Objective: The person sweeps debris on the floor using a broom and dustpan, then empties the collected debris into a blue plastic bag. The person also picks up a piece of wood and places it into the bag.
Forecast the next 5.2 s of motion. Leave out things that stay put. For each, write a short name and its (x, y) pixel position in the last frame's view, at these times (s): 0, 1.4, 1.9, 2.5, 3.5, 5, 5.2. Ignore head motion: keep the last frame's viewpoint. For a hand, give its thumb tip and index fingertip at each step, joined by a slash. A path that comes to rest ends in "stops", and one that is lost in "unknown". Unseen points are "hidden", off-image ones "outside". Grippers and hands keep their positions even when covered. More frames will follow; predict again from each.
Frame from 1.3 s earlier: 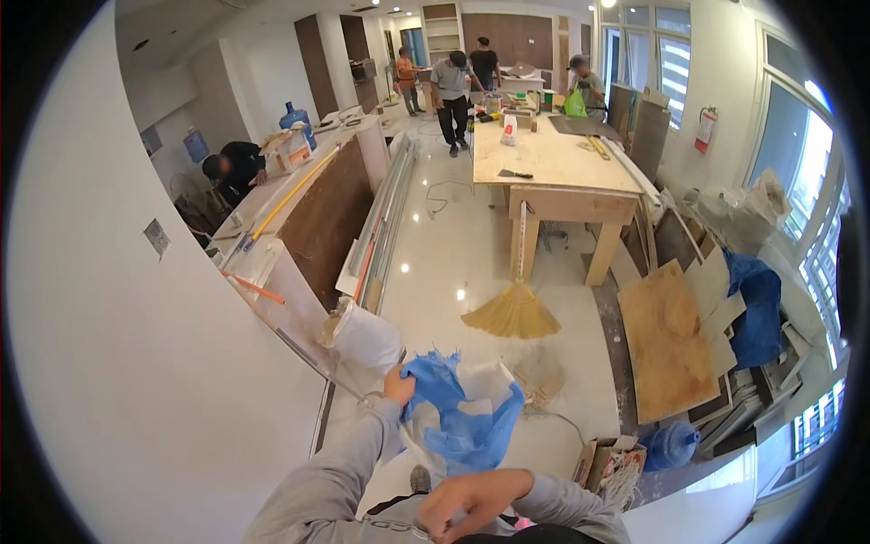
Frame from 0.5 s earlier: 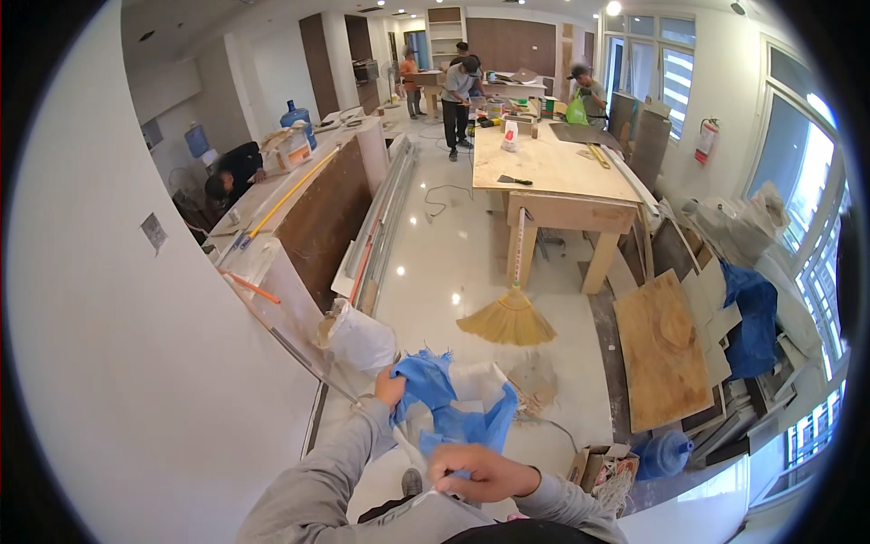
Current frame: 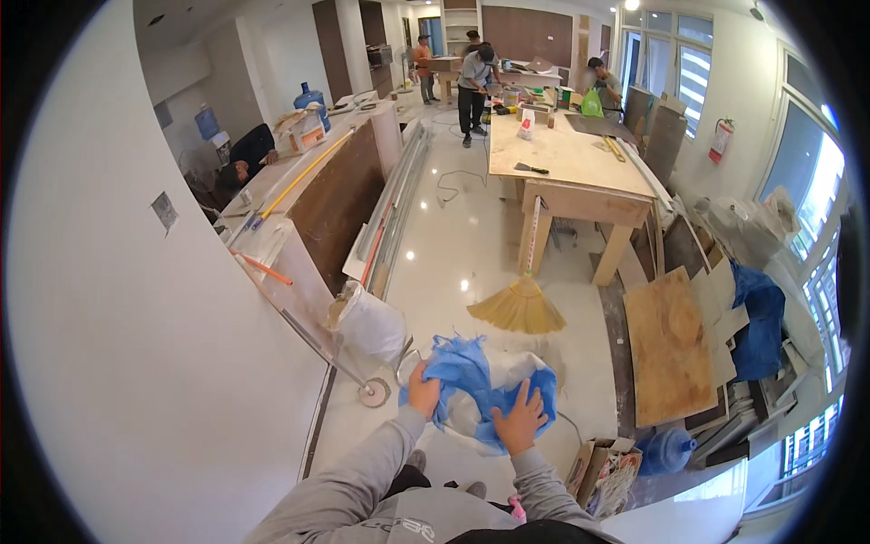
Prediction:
blue and white woven sack: (478, 392) (434, 361) (412, 355) (422, 327) (477, 322) (484, 318) (498, 300)
left hand: (438, 369)/(440, 364) (422, 311)/(430, 308) (370, 311)/(375, 309) (385, 282)/(402, 287) (470, 305)/(460, 296) (444, 299)/(437, 285) (436, 296)/(431, 276)
right hand: (499, 413)/(529, 381) (474, 372)/(482, 362) (480, 337)/(470, 336) (470, 331)/(481, 331) (502, 291)/(495, 287) (541, 304)/(546, 294) (556, 274)/(559, 261)

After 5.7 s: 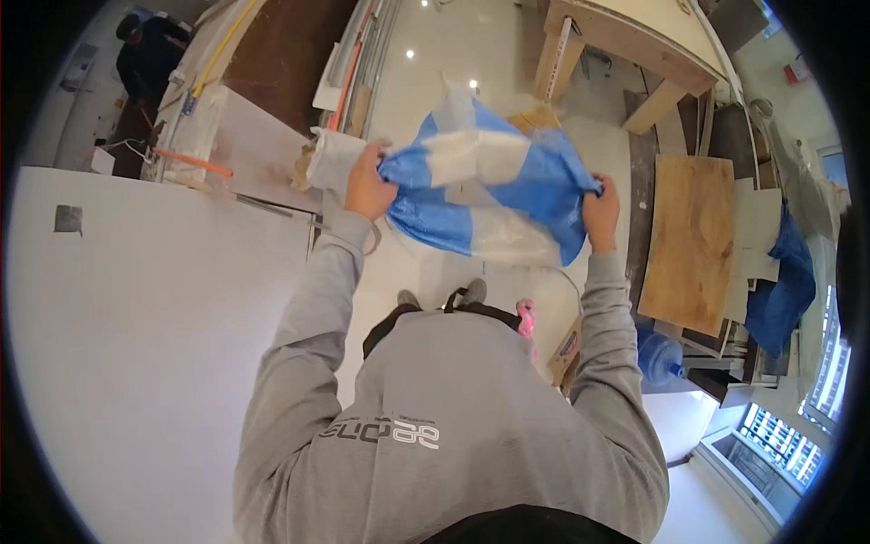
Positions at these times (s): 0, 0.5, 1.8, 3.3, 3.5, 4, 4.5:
blue and white woven sack: (489, 188) (498, 234) (475, 149) (371, 87) (341, 72) (240, 105) (247, 251)
left hand: (391, 180)/(389, 156) (403, 252)/(410, 221) (409, 194)/(416, 145) (306, 76)/(295, 38) (272, 60)/(254, 25) (156, 127)/(123, 106) (180, 283)/(146, 261)
right hand: (588, 188)/(592, 178) (618, 228)/(630, 219) (499, 136)/(502, 126) (349, 161)/(349, 131) (463, 190)/(467, 170) (545, 267)/(546, 258) (532, 225)/(533, 216)

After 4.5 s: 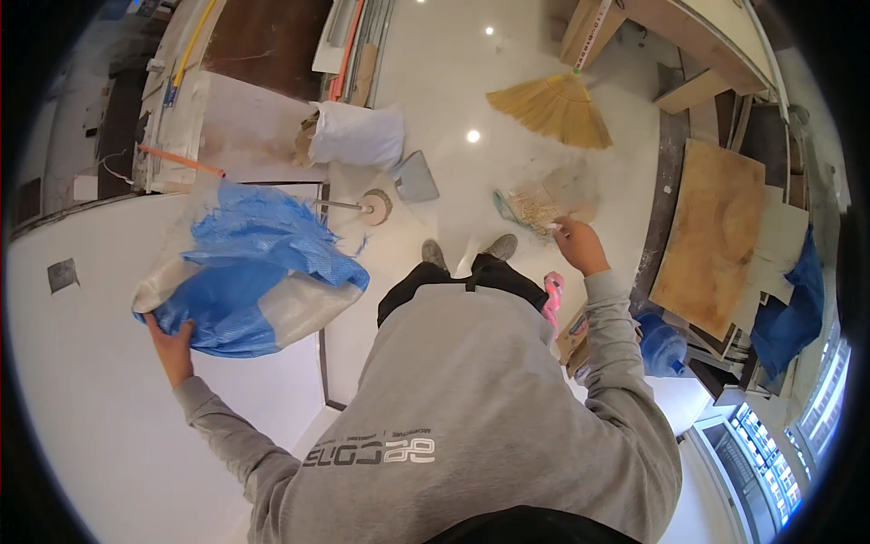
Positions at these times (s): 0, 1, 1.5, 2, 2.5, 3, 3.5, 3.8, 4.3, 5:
blue and white woven sack: (252, 272) (317, 331) (312, 275) (317, 112) (345, 44) (342, 28) outside outside outside (417, 15)
long-handled metal dustpan: (415, 178) (393, 171) (430, 178) (491, 108) (477, 25) (476, 33) (453, 17) (450, 11) (455, 30) (459, 69)
straw broom: (557, 106) (557, 106) (557, 106) (557, 106) (557, 106) (557, 106) (557, 106) (557, 106) (547, 97) (596, 96)
left hand: (188, 322)/(149, 302) (288, 382)/(261, 360) (269, 324)/(242, 293) (265, 139)/(265, 127) (328, 22)/(329, 14) (390, 11)/outside (430, 28)/(440, 3) (405, 21)/outside (404, 30)/(402, 11) (381, 49)/(380, 28)
right hand: (556, 234)/(557, 222) (407, 184)/(418, 178) (445, 171)/(450, 178) (501, 83)/(503, 83) (546, 2)/(534, 4) outside/(484, 3) outside/(454, 1) (597, 41)/(581, 45) (592, 44)/(585, 40) (594, 157)/(594, 159)

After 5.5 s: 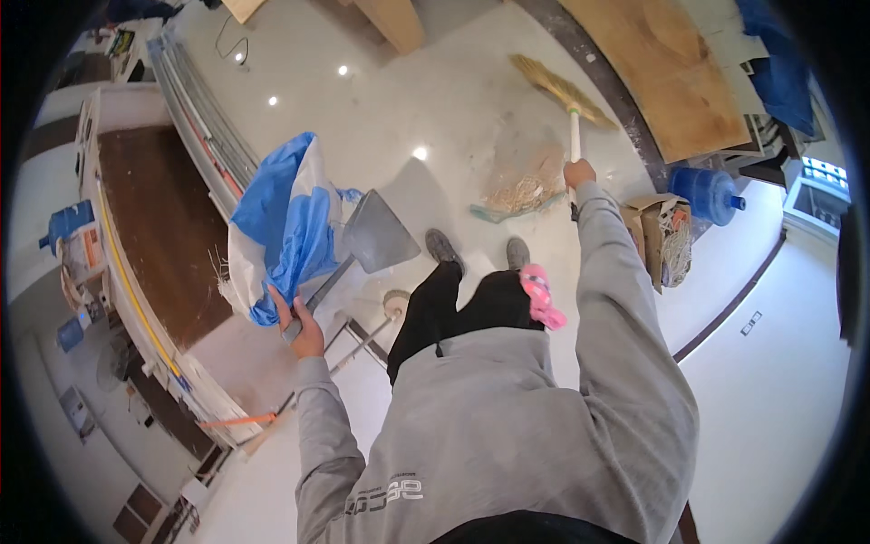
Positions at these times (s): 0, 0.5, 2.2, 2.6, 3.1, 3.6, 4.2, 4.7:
blue and white woven sack: (285, 228) (369, 254) (434, 305) (442, 277) (405, 298) (388, 316) (392, 308) (422, 263)
long-handled metal dustpan: (377, 234) (448, 272) (528, 277) (532, 265) (479, 294) (450, 311) (461, 292) (476, 255)
straw broom: (564, 92) (557, 170) (602, 142) stops
left hand: (296, 301)/(270, 285) (374, 320)/(349, 304) (437, 354)/(407, 355) (447, 332)/(416, 332) (428, 328)/(402, 325) (417, 326)/(394, 322) (427, 339)/(404, 337) (436, 293)/(416, 289)
right hand: (568, 164)/(574, 165) (612, 267)/(611, 264) (678, 273)/(681, 270) (665, 253)/(667, 248) (606, 308)/(608, 292) (602, 315)/(609, 301) (634, 312)/(641, 311) (582, 226)/(586, 222)

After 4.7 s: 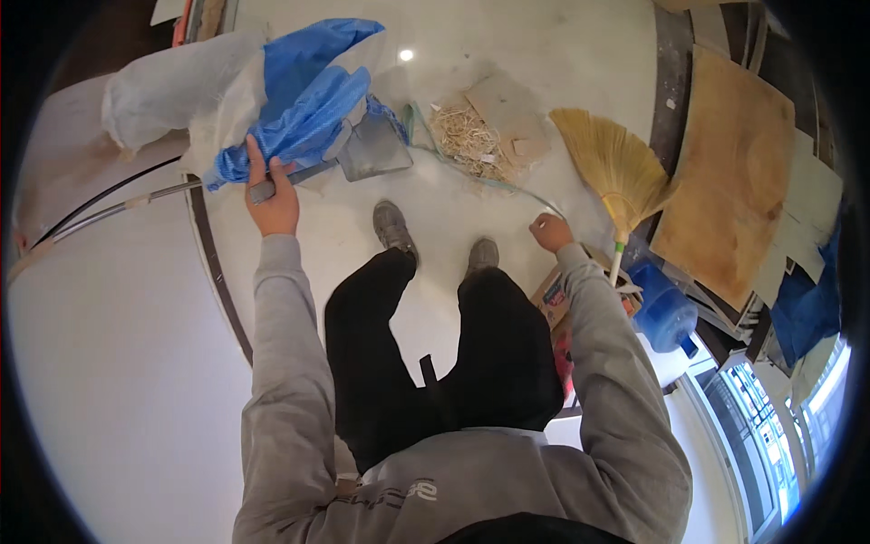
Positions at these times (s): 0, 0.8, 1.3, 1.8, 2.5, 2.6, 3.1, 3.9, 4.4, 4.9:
blue and white woven sack: (288, 102) (356, 133) (352, 127) (345, 141) (325, 158) (330, 156) (332, 163) (366, 118) (324, 144) (299, 161)
long-handled metal dustpan: (374, 147) (403, 185) (397, 189) (392, 193) (390, 198) (384, 199) (387, 205) (406, 204) (370, 225) (351, 240)
thin flat brown board: (510, 120) (511, 109) (535, 126) (494, 109) (446, 112) (439, 120) (400, 116) hidden hidden hidden
left hand: (274, 162)/(251, 138) (308, 175)/(290, 154) (318, 154)/(283, 132) (344, 157)/(308, 118) (345, 160)/(301, 120) (344, 158)/(300, 118) (325, 149)/(280, 121) (325, 167)/(281, 132) (278, 200)/(233, 180) (264, 219)/(224, 200)
right hand: (531, 225)/(537, 225) (520, 137)/(521, 141) (575, 158)/(579, 144) (573, 126)/(572, 101) (519, 105)/(516, 82) (512, 108)/(509, 87) (479, 84)/(470, 73) (456, 91)/(465, 70) (396, 76)/(400, 58) (378, 110)/(378, 86)

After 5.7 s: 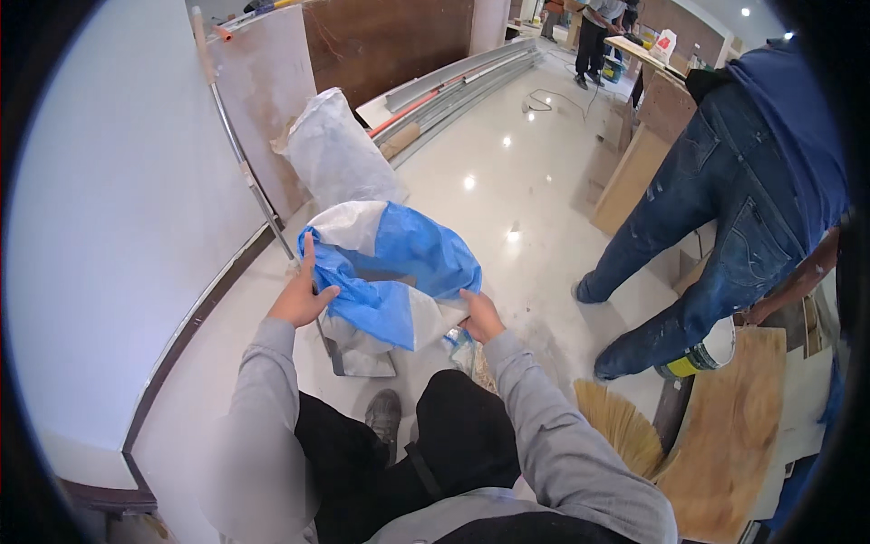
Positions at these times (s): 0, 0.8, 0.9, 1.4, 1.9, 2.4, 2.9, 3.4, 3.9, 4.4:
blue and white woven sack: (390, 275) (400, 273) (384, 274) (377, 268) (414, 290) (414, 251) (418, 286) (409, 277) (416, 289) (446, 299)
long-handled metal dustpan: (362, 356) (332, 352) (320, 357) (337, 351) stops
bunch of wood shavings, clear plastic and green strap: (476, 360) (476, 360) (476, 360) (476, 360) (476, 360) (476, 360) (476, 360) (476, 360) (546, 359) (545, 362)
left hand: (335, 288)/(306, 233) (288, 287)/(275, 267) (289, 300)/(270, 286) (345, 259)/(315, 256) (349, 260)/(362, 222) (330, 257)/(328, 237) (342, 242)/(346, 226) (320, 224)/(325, 211) (334, 235)/(344, 222) (387, 257)/(385, 236)
right hand: (460, 290)/(454, 287) (446, 314)/(436, 309) (450, 313)/(439, 309) (447, 314)/(441, 306) (465, 291)/(479, 277) (512, 239)/(508, 234) (507, 306)/(505, 297) (534, 398)/(540, 389) (493, 396)/(490, 378) (547, 407)/(544, 390)

